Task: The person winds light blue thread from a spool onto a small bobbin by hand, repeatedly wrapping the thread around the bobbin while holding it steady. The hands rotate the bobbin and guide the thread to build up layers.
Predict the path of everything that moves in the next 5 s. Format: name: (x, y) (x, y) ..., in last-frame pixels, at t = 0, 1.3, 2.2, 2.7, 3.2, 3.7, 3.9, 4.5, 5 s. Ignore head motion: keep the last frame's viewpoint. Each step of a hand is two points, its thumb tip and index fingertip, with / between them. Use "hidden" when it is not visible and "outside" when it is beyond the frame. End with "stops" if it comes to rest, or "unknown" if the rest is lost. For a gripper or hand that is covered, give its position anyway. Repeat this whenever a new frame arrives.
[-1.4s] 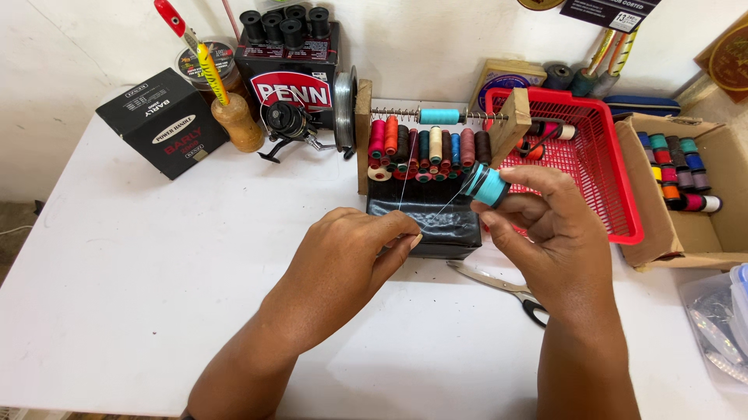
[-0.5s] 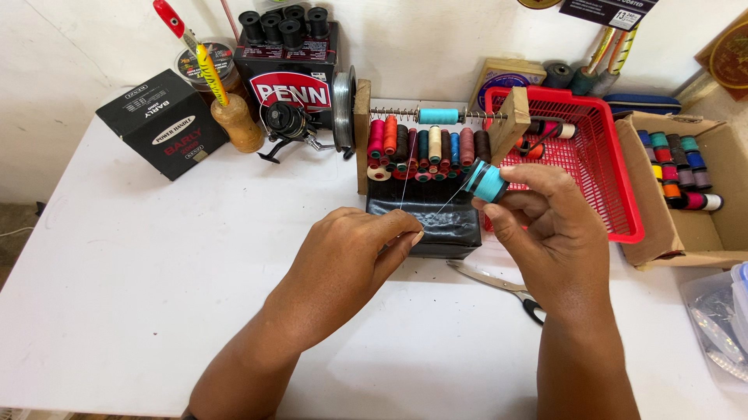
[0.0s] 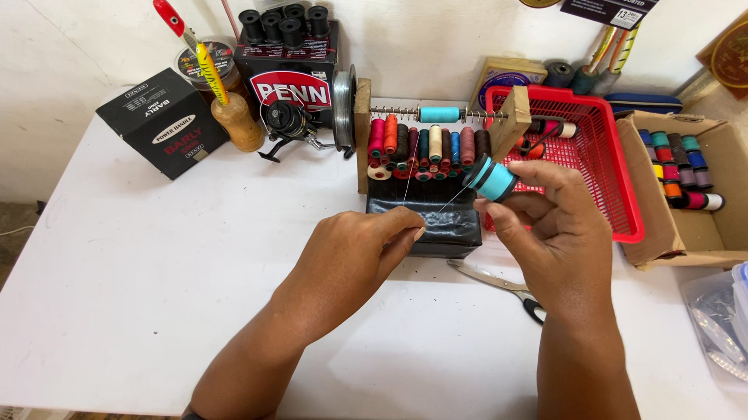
black bobbin with light blue thread: (492, 180) (462, 204) (435, 277) (457, 213) (466, 197) (486, 188) (486, 189) (469, 205) (460, 217)
left hand: (413, 233)/(416, 231) (408, 211)/(410, 212) (393, 200)/(391, 203) (390, 229)/(393, 232) (402, 232)/(401, 234) (406, 233)/(407, 234) (411, 232)/(411, 234) (414, 221)/(412, 223) (410, 212)/(408, 215)
right hand: (492, 210)/(514, 172) (481, 217)/(470, 192) (455, 299)/(436, 264) (465, 244)/(466, 205) (468, 230)/(479, 190) (486, 214)/(503, 183) (494, 212)/(508, 181) (486, 221)/(482, 197) (484, 231)/(474, 203)

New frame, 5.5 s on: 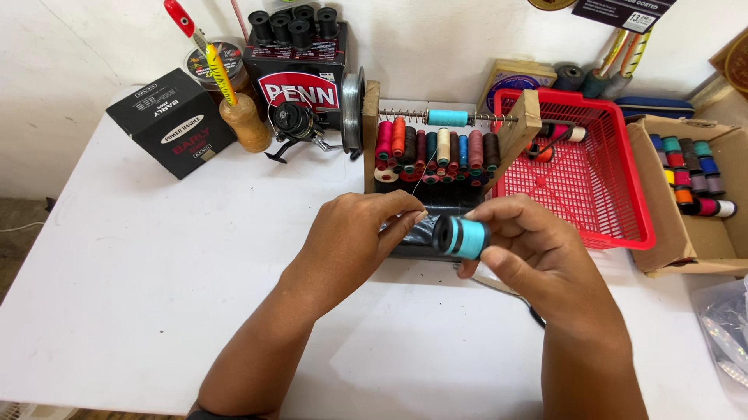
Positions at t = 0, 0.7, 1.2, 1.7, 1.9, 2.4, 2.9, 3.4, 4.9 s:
black bobbin with light blue thread: (460, 238) (458, 228) (468, 208) (474, 201) (480, 194) (494, 192) (502, 185) (503, 186) (457, 245)
left hand: (419, 216)/(418, 217) (400, 225)/(403, 229) (403, 240)/(408, 244) (407, 247)/(407, 252) (411, 250)/(412, 251) (419, 246)/(419, 247) (419, 243)/(419, 245) (419, 241)/(420, 245) (415, 215)/(417, 216)
right hand: (487, 250)/(471, 223) (469, 259)/(465, 223) (474, 241)/(478, 201) (483, 229)/(485, 194) (487, 223)/(494, 189) (499, 218)/(515, 184) (502, 218)/(524, 180) (506, 212)/(524, 174) (483, 256)/(464, 230)

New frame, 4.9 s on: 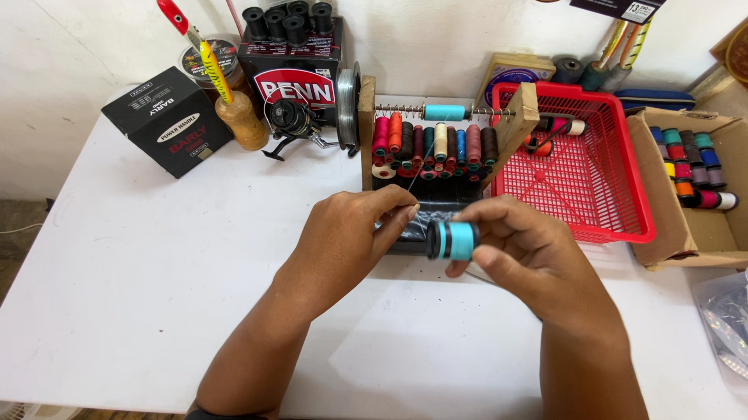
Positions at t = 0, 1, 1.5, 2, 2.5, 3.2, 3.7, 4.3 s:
black bobbin with light blue thread: (452, 240) (457, 210) (473, 194) (479, 193) (482, 191) stops
left hand: (410, 210)/(412, 211) (396, 236)/(400, 240) (404, 239)/(405, 240) (408, 239)/(409, 238) stops
right hand: (479, 251)/(459, 224) (467, 244)/(469, 202) (477, 224)/(490, 181) (485, 219)/(498, 182) (482, 220)/(499, 182) (487, 214)/(500, 174) stops

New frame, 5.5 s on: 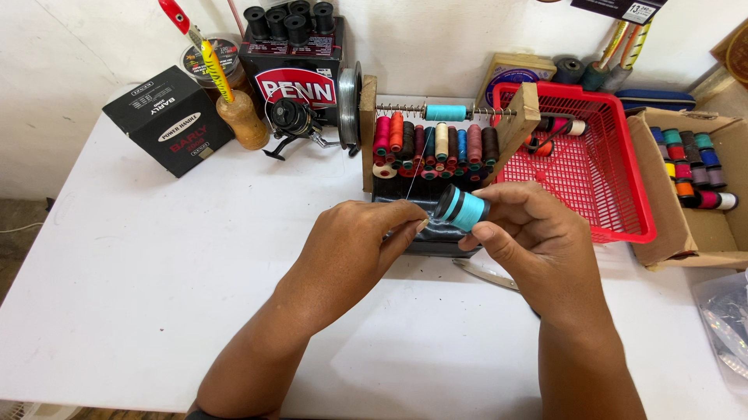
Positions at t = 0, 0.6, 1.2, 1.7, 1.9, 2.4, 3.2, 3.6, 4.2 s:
black bobbin with light blue thread: (462, 209) (443, 260) (448, 217) (452, 209) (457, 205) (461, 201) (466, 195) (472, 196) (471, 203)
left hand: (418, 225)/(421, 225) (415, 215)/(416, 213) (408, 231)/(411, 230) (412, 231)/(415, 230) (415, 229)/(416, 233) (436, 226)/(433, 217) (425, 213)/(421, 217) (435, 214)/(425, 220) (436, 214)/(443, 206)
right hand: (476, 231)/(479, 200) (460, 282)/(451, 247) (458, 250)/(462, 212) (459, 239)/(464, 204) (460, 236)/(471, 202) (466, 230)/(487, 197) (467, 225)/(488, 192) (473, 228)/(494, 194) (476, 228)/(474, 187)

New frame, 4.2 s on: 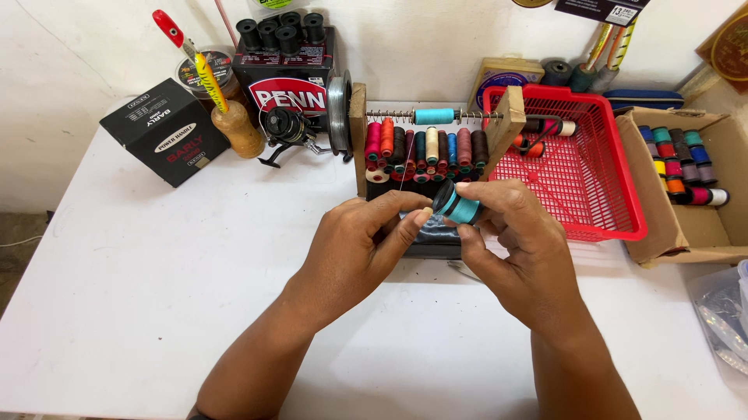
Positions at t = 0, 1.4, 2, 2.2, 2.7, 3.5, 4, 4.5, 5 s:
left hand: (423, 216)/(430, 208) (428, 225)/(424, 210) (428, 228)/(423, 215) (428, 227)/(423, 214) (427, 228)/(423, 215) stops
right hand: (463, 229)/(459, 189) (456, 230)/(447, 198) (460, 226)/(454, 196) (459, 226)/(453, 193) (458, 222)/(451, 189) (460, 219)/(450, 188) (463, 217)/(459, 183) (461, 217)/(449, 183) (453, 221)/(456, 178)

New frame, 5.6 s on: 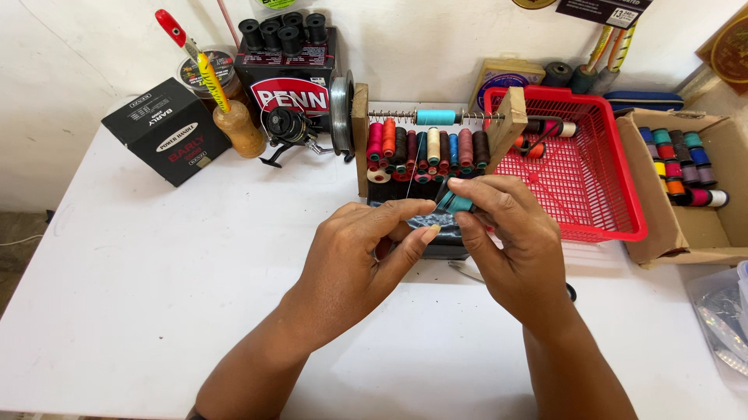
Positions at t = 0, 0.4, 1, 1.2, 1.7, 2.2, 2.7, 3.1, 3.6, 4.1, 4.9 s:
left hand: (433, 236)/(434, 209) (433, 234)/(436, 199) (435, 232)/(435, 195) stops
right hand: (463, 215)/(455, 185) (462, 213)/(466, 171) (463, 213)/(459, 180) (464, 214)/(461, 178) (459, 218)/(456, 181) (459, 220)/(476, 173) (456, 221)/(453, 188) (459, 219)/(458, 185) (459, 217)/(449, 190) stops

